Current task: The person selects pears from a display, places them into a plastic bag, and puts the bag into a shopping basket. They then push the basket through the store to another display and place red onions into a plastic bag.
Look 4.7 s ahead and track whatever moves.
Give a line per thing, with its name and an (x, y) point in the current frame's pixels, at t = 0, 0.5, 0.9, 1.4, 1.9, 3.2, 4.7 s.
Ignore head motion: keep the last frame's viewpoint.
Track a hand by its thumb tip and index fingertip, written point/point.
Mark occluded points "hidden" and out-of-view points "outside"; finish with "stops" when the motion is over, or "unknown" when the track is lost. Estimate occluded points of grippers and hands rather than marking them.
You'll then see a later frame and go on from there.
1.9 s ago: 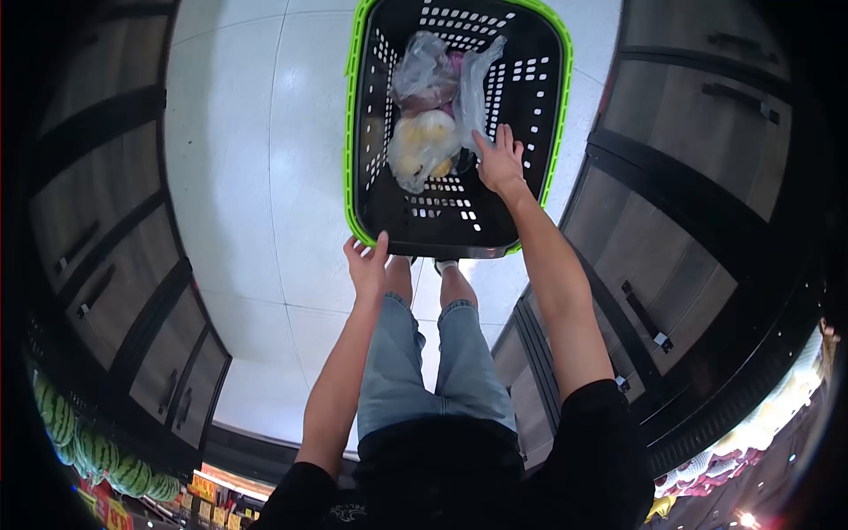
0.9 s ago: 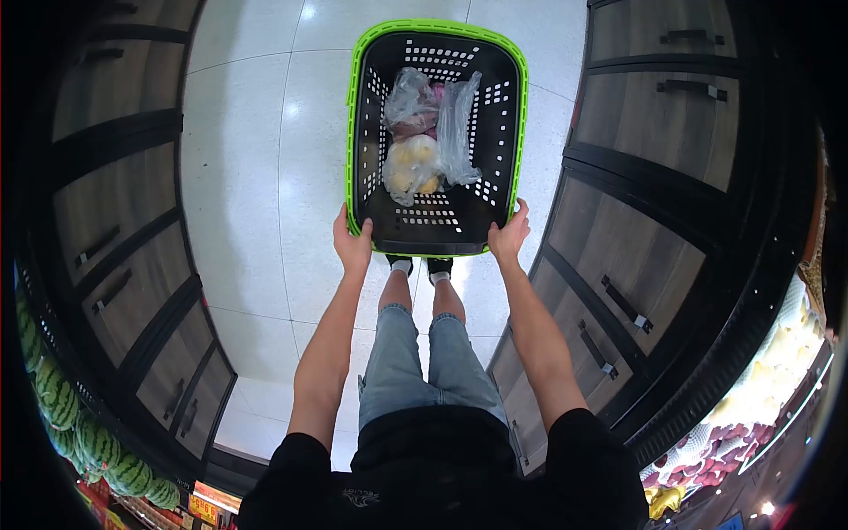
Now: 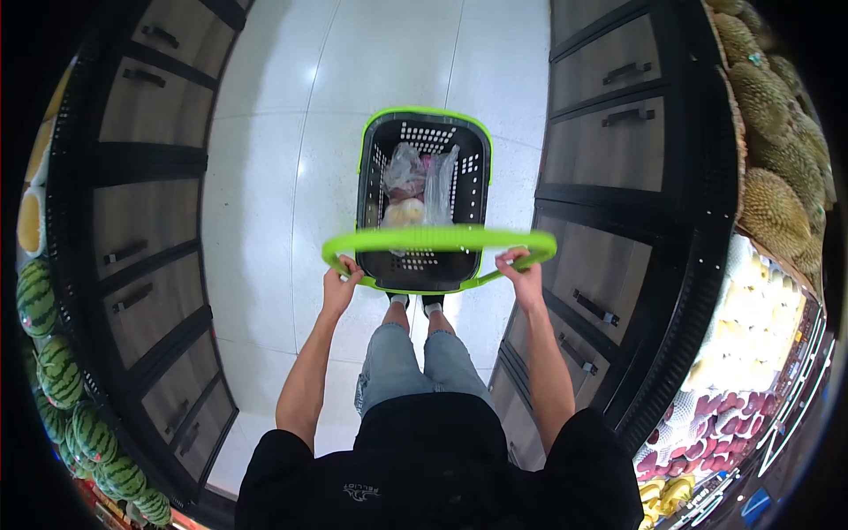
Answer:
black shopping basket with green handle: (424, 199) (442, 282) (465, 284) (450, 339) (423, 397) (326, 476) (394, 529)
empty clear plastic bag: (440, 185) (447, 212) (456, 200) (454, 223) (439, 267) (307, 381) (382, 483)
clear plastic bag of red onions: (424, 166) (433, 188) hidden hidden hidden hidden hidden
left hand: (358, 275)/(353, 272) (399, 420)/(394, 417) (423, 441)/(413, 435) (420, 446)/(415, 442) (411, 471)/(407, 467) (466, 477)/(463, 478) (405, 498)/(413, 492)
right hand: (498, 267)/(507, 257) (484, 427)/(486, 416) (491, 429)/(495, 418) (482, 438)/(485, 425) (465, 463)/(467, 454) (476, 459)/(474, 451) (358, 503)/(355, 500)

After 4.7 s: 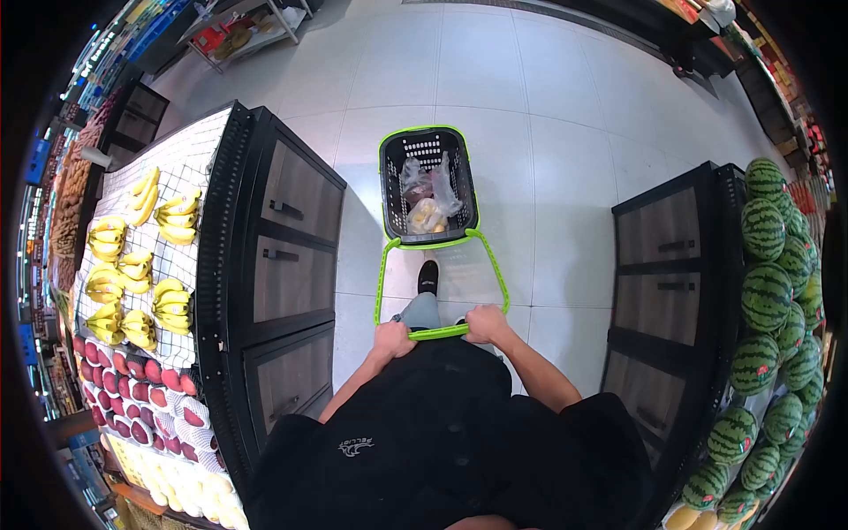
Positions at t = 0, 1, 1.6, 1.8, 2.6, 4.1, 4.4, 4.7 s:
black shopping basket with green handle: (428, 187) (376, 86) (358, 43) (348, 40) (294, 38) (220, 51) (209, 59) (198, 65)
empty clear plastic bag: (445, 185) (387, 84) (367, 39) (360, 35) (300, 33) (224, 47) (212, 54) (203, 60)
left hand: (414, 338)/(405, 338) (394, 198)/(388, 200) (426, 93)/(421, 101) (416, 87)/(411, 95) (356, 50)/(353, 58) (253, 41)/(253, 47) (240, 49)/(241, 54) (224, 58)/(225, 63)
right hand: (474, 333)/(477, 327) (447, 170)/(451, 167) (453, 59)/(452, 60) (443, 56)/(443, 58) (373, 23)/(371, 22) (264, 25)/(265, 26) (247, 32)/(248, 33) (230, 41)/(231, 42)

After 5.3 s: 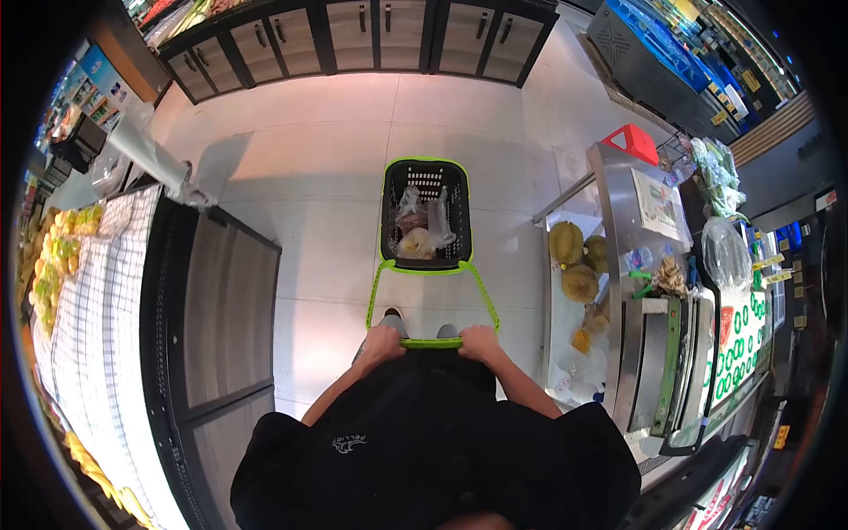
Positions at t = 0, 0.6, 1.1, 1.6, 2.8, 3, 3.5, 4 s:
black shopping basket with green handle: (425, 215) (431, 129) (435, 88) (435, 49) (433, 55) (431, 54) (429, 66) (428, 71)
empty clear plastic bag: (440, 219) (451, 103) (456, 55) (449, 18) (448, 22) (442, 37) (439, 68) (438, 46)
left hand: (400, 349)/(392, 347) (398, 212)/(395, 214) (403, 133)/(397, 137) (409, 65)/(405, 68) (443, 52)/(432, 53) (447, 61)/(438, 65) (447, 92)/(436, 97) (438, 69)/(437, 74)
right hand: (463, 350)/(466, 345) (458, 211)/(458, 212) (452, 129)/(456, 132) (448, 64)/(453, 67) (461, 25)/(459, 24) (459, 32)/(456, 32) (455, 44)/(452, 43) (472, 47)/(469, 47)

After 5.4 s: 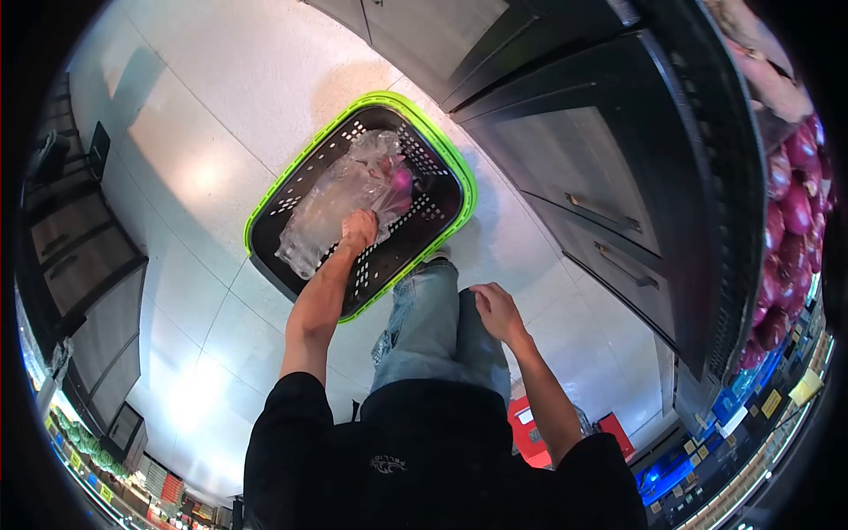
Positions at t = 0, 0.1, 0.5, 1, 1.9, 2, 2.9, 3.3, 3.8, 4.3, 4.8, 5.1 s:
clear plastic bag of red onions: (390, 189) (392, 191) (385, 203) (361, 221) outside outside hidden hidden hidden hidden hidden hidden
left hand: (372, 217)/(367, 220) (377, 219)/(371, 222) (377, 236)/(372, 237) (390, 268)/(384, 273) (549, 392)/(566, 362) (652, 426)/(656, 384) unknown
right hand: (479, 295)/(474, 288) (479, 291)/(474, 284) (400, 255)/(402, 210) (379, 259)/(369, 234) outside unknown

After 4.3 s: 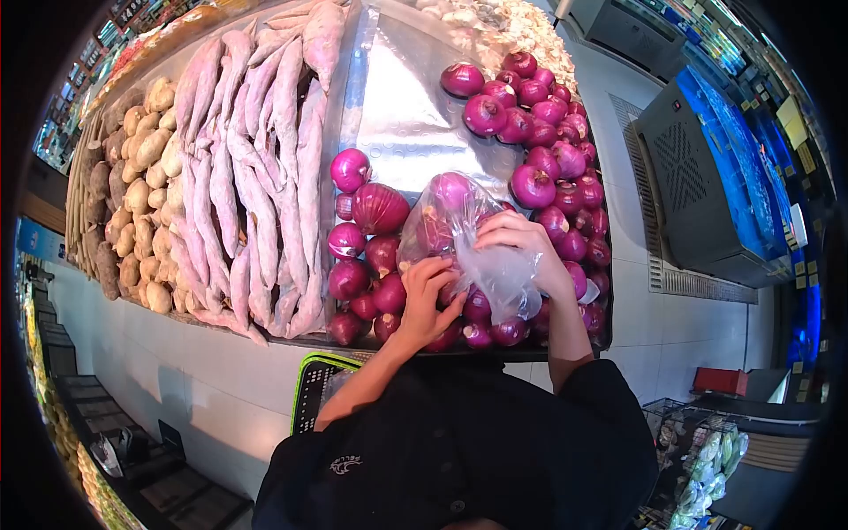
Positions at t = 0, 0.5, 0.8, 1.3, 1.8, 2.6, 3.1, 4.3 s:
left hand: (463, 294)/(454, 269) (431, 262)/(427, 254) (430, 270)/(425, 263) (424, 269)/(410, 244) (444, 286)/(447, 264) (426, 298)/(449, 290) (437, 313)/(453, 301) (421, 281)/(421, 271)
right hand: (489, 260)/(483, 244) (504, 229)/(507, 223) (566, 250)/(578, 234) (490, 302)/(469, 256) (465, 212)/(454, 171) (495, 288)/(496, 271) (498, 264)/(498, 222) (503, 283)/(493, 216)

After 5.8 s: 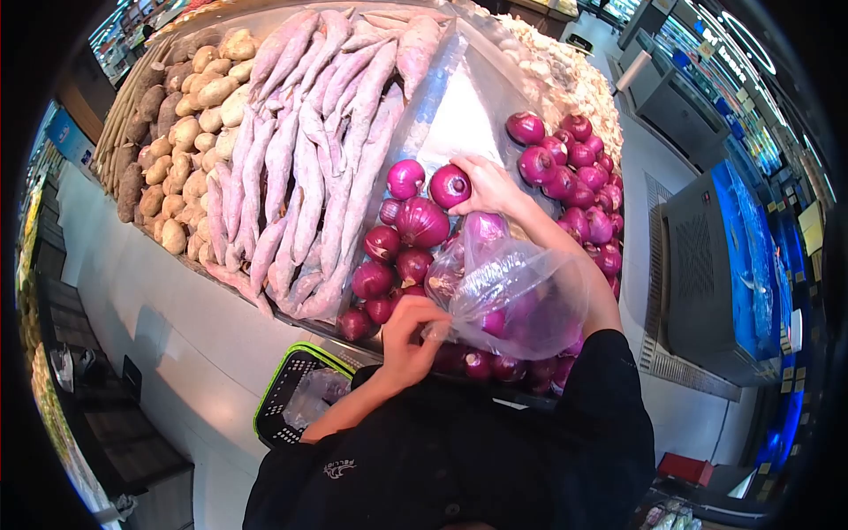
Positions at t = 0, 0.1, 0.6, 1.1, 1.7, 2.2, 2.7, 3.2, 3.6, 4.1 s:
clear plastic bag of red onions: (504, 285) (501, 282) (508, 280) (509, 291) (516, 293) (530, 296) (522, 295) (521, 294) (524, 289) (507, 286)
red onion: hidden hidden hidden hidden (548, 324) (659, 252) (542, 203) (543, 203) stops
left hand: (447, 324)/(443, 315) (441, 316)/(436, 307) (454, 318)/(455, 309) (470, 334)/(472, 326) (468, 325)/(471, 317) (458, 328)/(460, 320) (452, 333)/(455, 324) (451, 325)/(453, 317) (451, 324)/(455, 315) (455, 338)/(465, 335)
right hand: (456, 209)/(457, 158) (460, 196)/(465, 148) (502, 314)/(507, 298) (484, 341)/(483, 299) (548, 352)/(567, 290) (658, 284)/(664, 235) (532, 221)/(558, 187) (540, 215)/(560, 189) (561, 391)/(545, 391) (488, 285)/(479, 270)

